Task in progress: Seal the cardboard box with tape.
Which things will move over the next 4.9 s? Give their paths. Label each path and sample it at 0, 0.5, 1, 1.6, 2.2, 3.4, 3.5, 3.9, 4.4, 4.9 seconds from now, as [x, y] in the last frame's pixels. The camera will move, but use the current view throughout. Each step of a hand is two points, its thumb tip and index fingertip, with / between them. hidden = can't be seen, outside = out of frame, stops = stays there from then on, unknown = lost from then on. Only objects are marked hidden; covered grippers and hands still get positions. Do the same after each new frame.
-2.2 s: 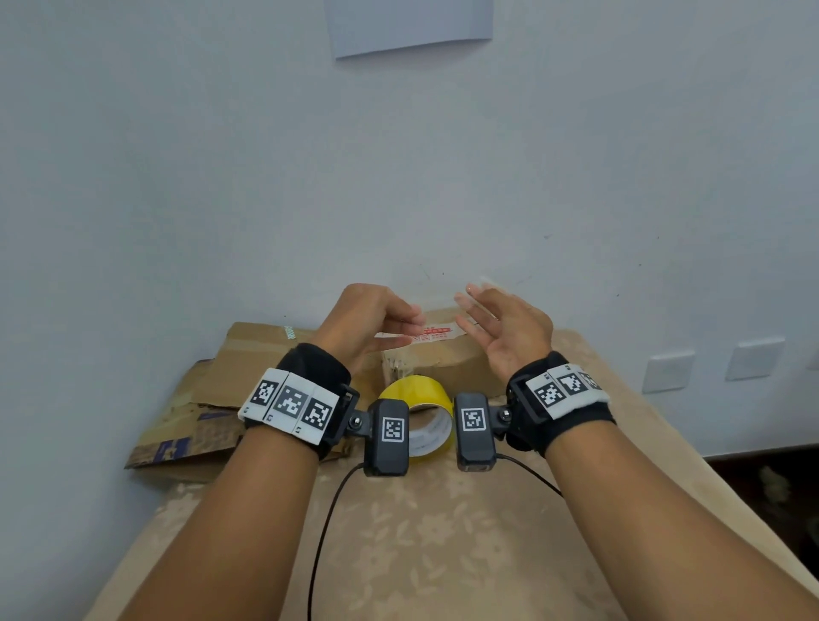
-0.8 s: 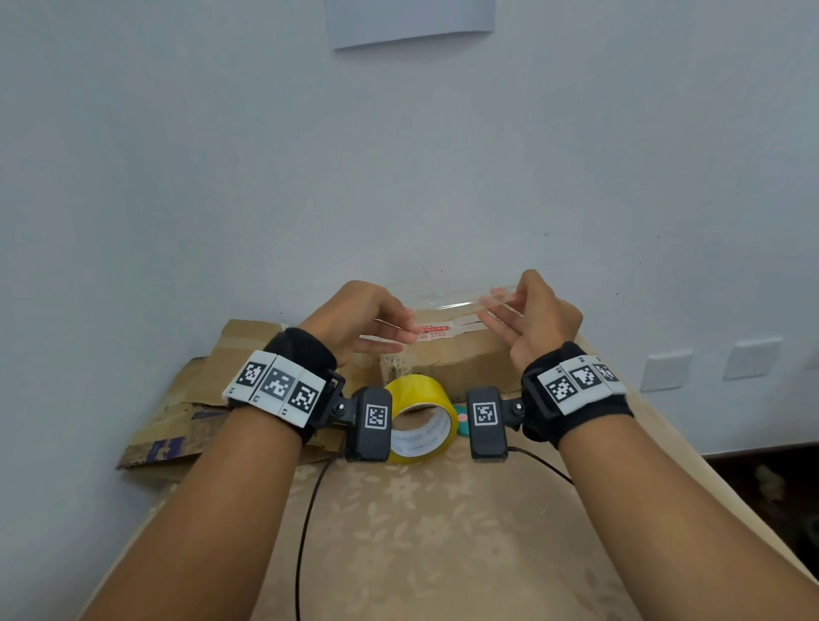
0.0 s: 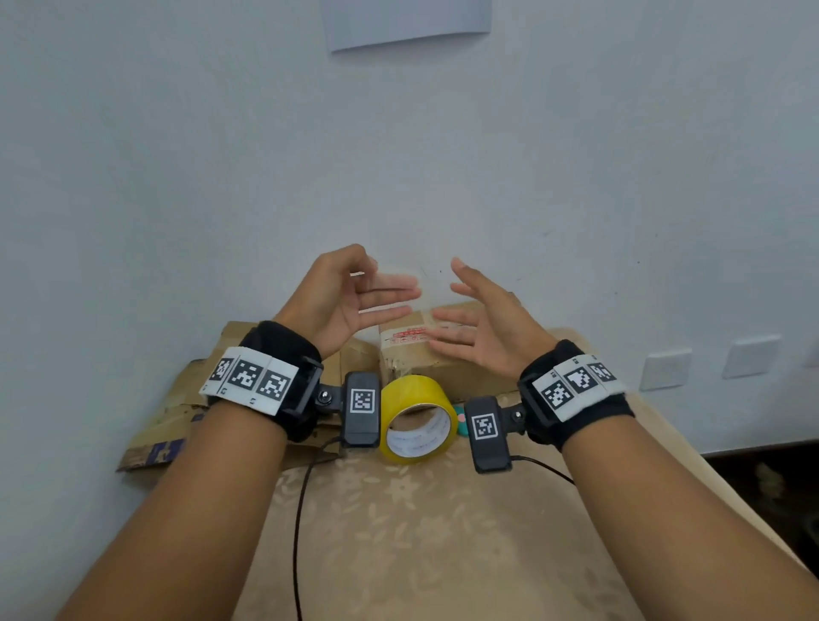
strip of clear tape: [403, 280] [413, 284] [413, 284] [415, 287] [418, 286] [446, 290] [446, 289] [451, 298] [455, 313] [458, 322]
left hand: [376, 272]/[372, 274] [373, 270]/[370, 271] [369, 277]/[365, 279] [369, 278]/[366, 283] [370, 279]/[367, 282] [395, 300]/[389, 302] [397, 301]/[391, 302] [404, 309]/[397, 313] [408, 318]/[399, 321] [416, 325]/[406, 330]
right hand: [449, 265]/[444, 287] [449, 301]/[449, 290] [461, 270]/[448, 284] [483, 249]/[445, 276] [471, 299]/[458, 275] [502, 280]/[500, 281] [502, 283]/[498, 282] [505, 284]/[506, 289] [506, 293]/[514, 294] [508, 303]/[517, 298]

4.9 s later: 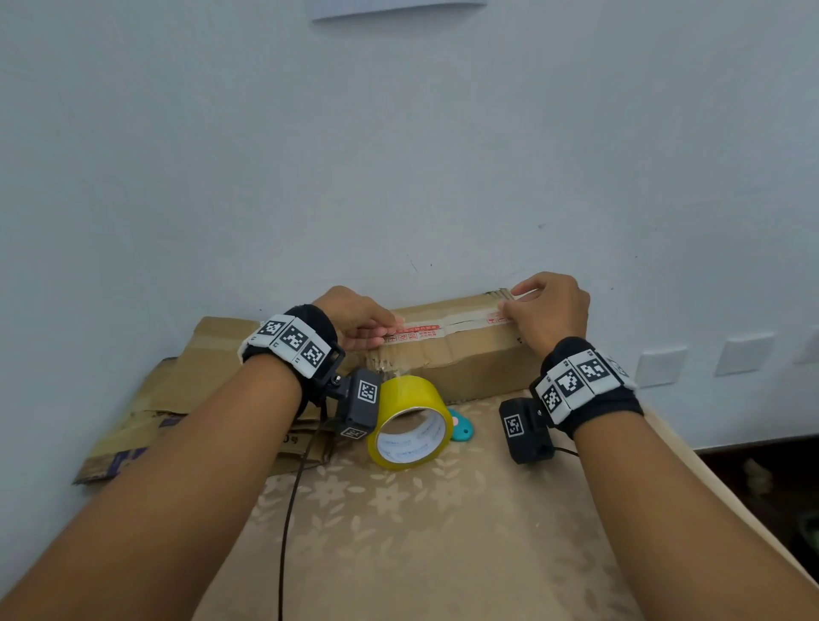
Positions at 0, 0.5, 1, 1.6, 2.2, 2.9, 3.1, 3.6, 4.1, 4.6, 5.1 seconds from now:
long cardboard box with red-printed tape: [453, 347] [453, 347] [453, 347] [453, 347] [453, 347] [459, 349] [454, 340] [428, 305] [436, 309] [443, 333] [447, 346]
strip of clear tape: [449, 319] [448, 322] [441, 325] [411, 332] [414, 332] hidden hidden hidden hidden hidden hidden
left hand: [404, 322]/[394, 327] [402, 328]/[394, 331] [400, 333]/[392, 333] [373, 330]/[376, 327] [371, 332]/[377, 324] [385, 333]/[376, 341] [379, 327]/[372, 334] [342, 254]/[349, 275] [351, 293]/[351, 292] [368, 334]/[376, 310] [381, 289]/[378, 315]
right hand: [502, 300]/[512, 294] [499, 309]/[514, 297] [485, 309]/[473, 310] [433, 341]/[400, 334] [442, 332]/[421, 334] [509, 316]/[521, 295] [508, 312]/[515, 287] [511, 239]/[495, 268] [510, 297]/[509, 260] [507, 305]/[508, 299] [516, 280]/[511, 308]

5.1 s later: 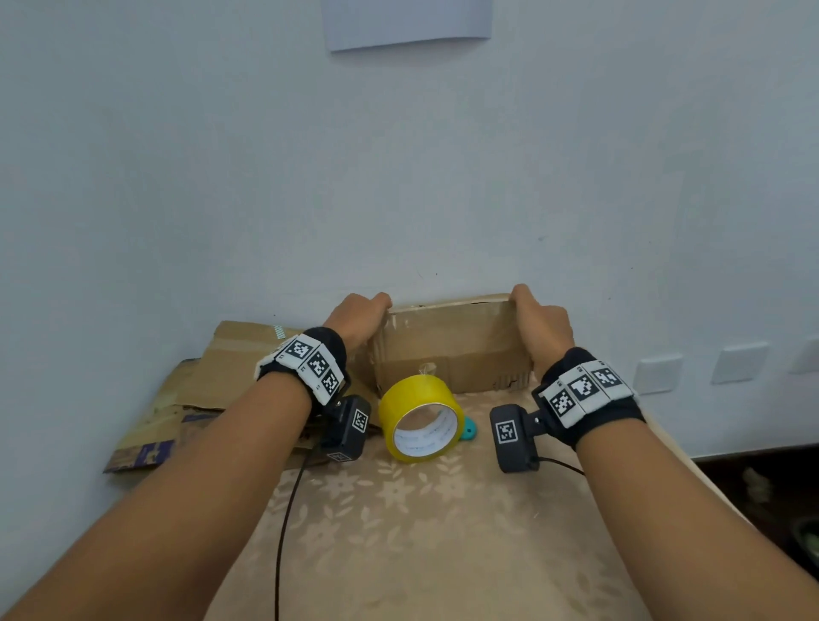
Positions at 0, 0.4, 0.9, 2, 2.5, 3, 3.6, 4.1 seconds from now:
long cardboard box with red-printed tape: [452, 343] [452, 340] [449, 342] [445, 337] [434, 335] [434, 330] [469, 325] [475, 325]
left hand: [389, 296]/[386, 320] [389, 314]/[420, 315] [416, 308]/[408, 340] [415, 307]/[409, 323] [412, 309]/[407, 326] [392, 303]/[395, 306] [406, 302]/[405, 280] [428, 302]/[429, 318]
right hand: [516, 288]/[512, 314] [514, 300]/[485, 298] [513, 305]/[480, 297] [468, 290]/[479, 324] [454, 297]/[469, 326] [470, 294]/[478, 310] [514, 290]/[497, 297] [520, 294]/[520, 317]

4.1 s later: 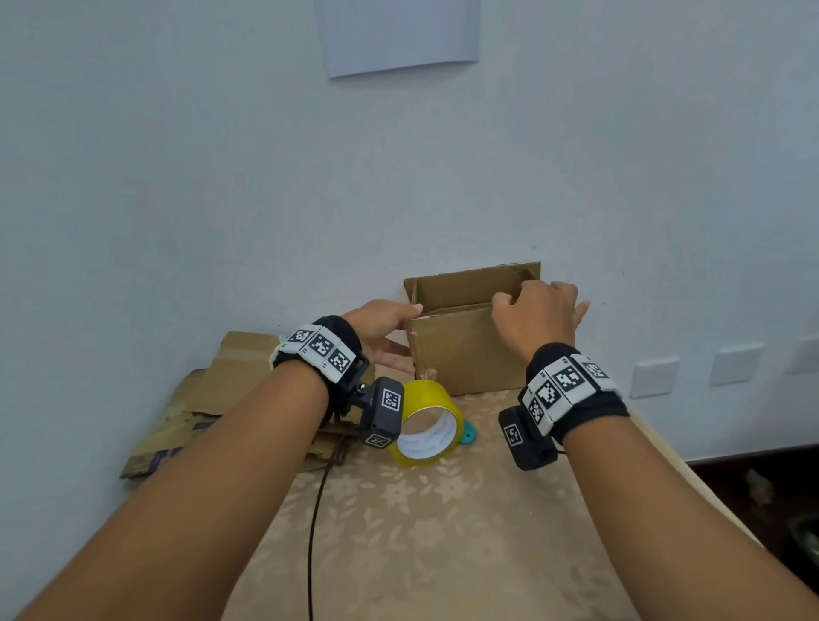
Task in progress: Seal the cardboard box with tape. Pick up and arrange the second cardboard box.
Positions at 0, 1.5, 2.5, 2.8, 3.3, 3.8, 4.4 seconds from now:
small cardboard box with checkered tape: [239, 371] [239, 371] [270, 370] [272, 337] [269, 341] [279, 334] [292, 337]
left hand: [426, 310]/[427, 326] [271, 310]/[279, 303] [223, 366]/[220, 353] [220, 329]/[215, 310] [192, 304]/[240, 311] [178, 274]/[225, 272] [241, 290]/[217, 255]
right hand: [513, 301]/[514, 324] [331, 323]/[321, 311] [319, 354]/[356, 354] [313, 306]/[373, 323] [314, 342]/[332, 307] [319, 269]/[351, 274] [335, 279]/[369, 260]

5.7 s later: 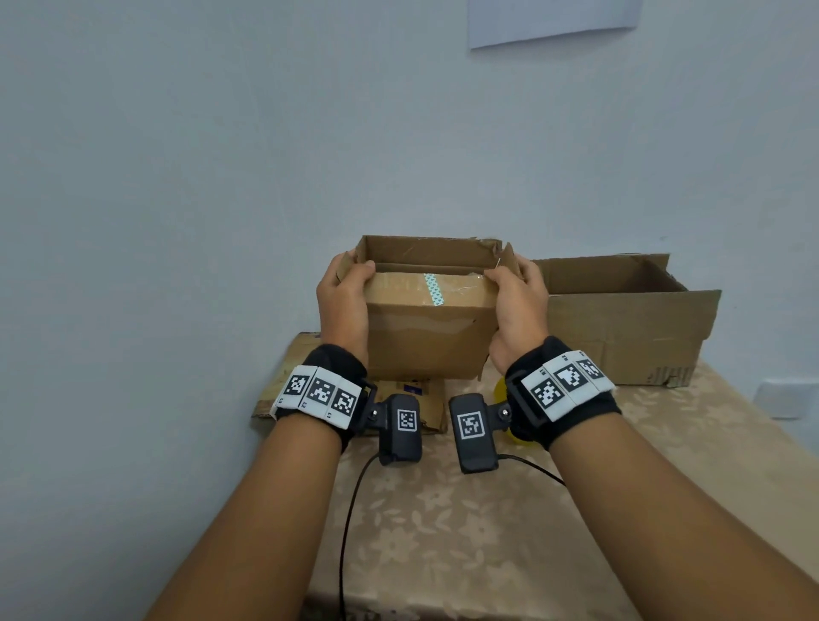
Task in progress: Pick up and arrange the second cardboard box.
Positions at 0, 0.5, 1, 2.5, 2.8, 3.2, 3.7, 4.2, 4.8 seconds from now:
small cardboard box with checkered tape: [430, 309] [420, 300] [426, 301] [412, 319] [416, 316] stops
left hand: [372, 261]/[377, 264] [358, 257]/[348, 251] [362, 268]/[372, 243] [344, 260]/[355, 264] [359, 266]/[364, 253] [356, 271]/[355, 240] [364, 275]/[378, 244] [356, 273]/[379, 256] [352, 279]/[388, 264]
right hand: [483, 268]/[492, 251] [486, 273]/[495, 252] [489, 281]/[502, 247] [478, 291]/[454, 289] [483, 283]/[457, 273] [493, 290]/[458, 268] [486, 293]/[469, 266] [483, 285]/[454, 266] [485, 285]/[460, 263]

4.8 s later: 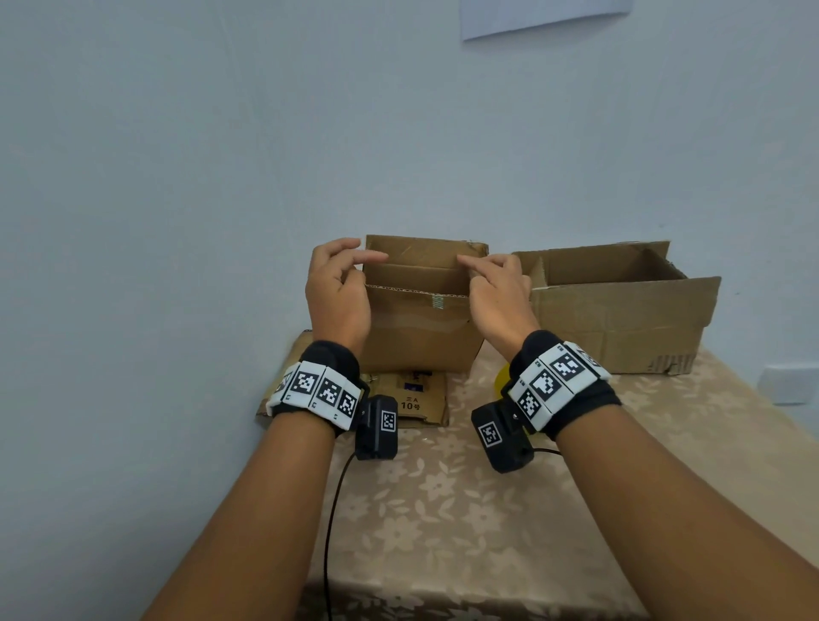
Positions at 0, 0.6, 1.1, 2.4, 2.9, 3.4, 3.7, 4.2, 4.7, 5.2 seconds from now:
small cardboard box with checkered tape: [421, 307] [419, 308] [414, 310] [416, 296] [411, 285] [424, 267] [417, 256] [426, 284] [422, 271] [422, 270]
left hand: [351, 274]/[386, 259] [355, 257]/[396, 272] [364, 256]/[368, 267] [343, 244]/[371, 272] [358, 252]/[355, 246] [364, 253]/[380, 274] [368, 263]/[380, 265] [379, 327]/[377, 277] [385, 304]/[378, 265] [379, 298]/[381, 273]
right hand: [483, 277]/[458, 256] [477, 277]/[461, 255] [463, 266]/[460, 261] [456, 268]/[467, 239] [469, 254]/[484, 253] [470, 267]/[475, 255] [467, 246]/[475, 251] [478, 322]/[485, 267] [474, 311]/[482, 255] [466, 302]/[478, 255]

